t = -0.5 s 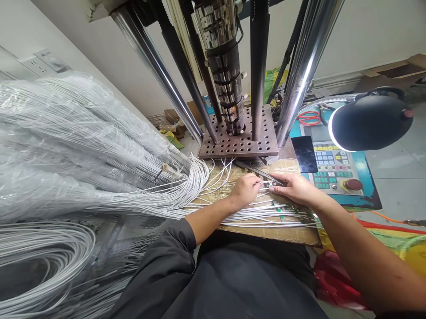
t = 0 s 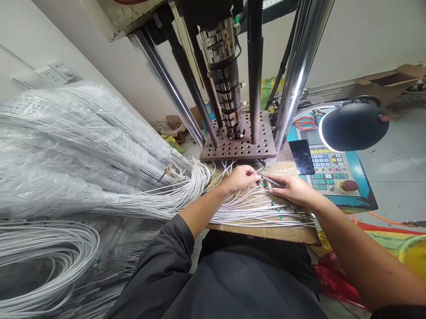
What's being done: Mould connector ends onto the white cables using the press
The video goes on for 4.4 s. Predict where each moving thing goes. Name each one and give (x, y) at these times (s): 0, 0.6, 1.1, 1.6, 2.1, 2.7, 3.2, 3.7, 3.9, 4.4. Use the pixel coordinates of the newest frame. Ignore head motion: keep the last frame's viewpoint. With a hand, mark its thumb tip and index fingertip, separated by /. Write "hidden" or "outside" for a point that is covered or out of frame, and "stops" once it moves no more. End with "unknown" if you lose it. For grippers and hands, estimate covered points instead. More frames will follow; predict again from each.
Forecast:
left hand: (259, 178)/(256, 180) (256, 181)/(256, 184) (255, 182)/(255, 185) (255, 182)/(255, 185) (255, 182)/(255, 186) (254, 181)/(255, 184) (254, 167)/(253, 172) (245, 179)/(247, 182) stops

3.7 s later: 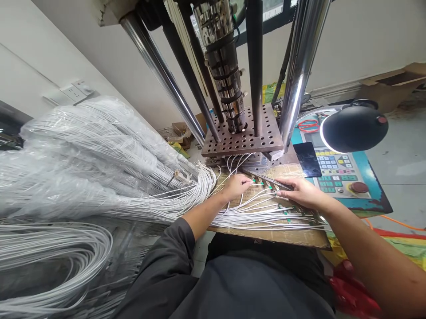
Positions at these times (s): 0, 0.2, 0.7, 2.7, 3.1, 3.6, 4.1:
metal connector jig bar: (268, 179) (268, 180) (268, 179) (258, 177) stops
left hand: (250, 183)/(253, 185) (251, 183)/(254, 184) (252, 183)/(254, 183) (241, 164)/(239, 167) (240, 164)/(239, 168) (240, 164)/(239, 167) (238, 162)/(234, 167)

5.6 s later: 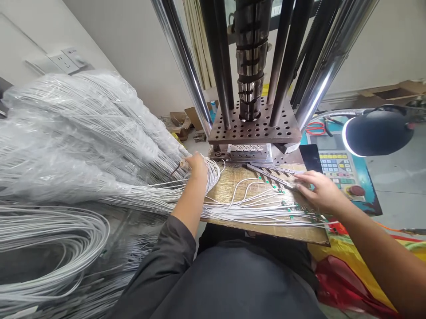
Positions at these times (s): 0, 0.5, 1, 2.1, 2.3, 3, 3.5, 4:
bunch of white cables with green connectors: (255, 189) (263, 188) (264, 192) (262, 191) (263, 191) stops
left hand: (213, 148)/(217, 147) (272, 188)/(267, 190) (272, 190)/(270, 192) (273, 188)/(270, 192) (273, 188)/(270, 191) (280, 195)/(277, 197) stops
right hand: (297, 183)/(292, 177) (289, 188)/(280, 179) (289, 187)/(282, 181) (290, 189)/(281, 181) (291, 189)/(281, 180) (289, 191)/(281, 180) (289, 191)/(281, 180) (283, 192)/(281, 180)

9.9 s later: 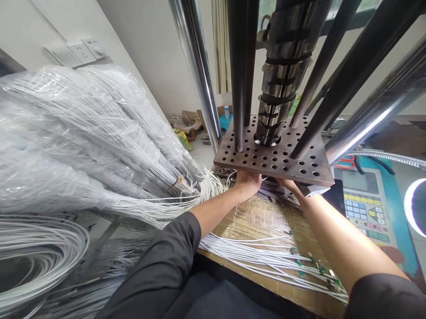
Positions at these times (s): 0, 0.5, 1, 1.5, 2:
bunch of white cables with green connectors: (245, 184) (245, 188) (244, 188) (239, 192) (237, 196)
left hand: (259, 174)/(258, 169) (258, 177)/(259, 175) (248, 175)/(252, 173) (246, 177)/(248, 179) (241, 178)/(243, 178)

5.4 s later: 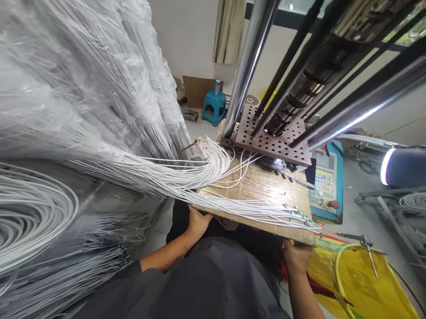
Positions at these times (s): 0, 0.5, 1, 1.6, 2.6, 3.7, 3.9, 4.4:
white cable with green connector: hidden hidden (287, 210) (287, 205) (288, 208) (293, 191) (297, 190) (287, 191)
left hand: (213, 210)/(196, 198) (205, 222)/(197, 211) (283, 214)/(280, 214) (285, 208)/(282, 209) (282, 209)/(277, 210) (296, 193)/(292, 195) (299, 197)/(293, 198) (290, 196)/(288, 199)
right hand: (282, 232)/(295, 223) (296, 245)/(303, 235) unknown

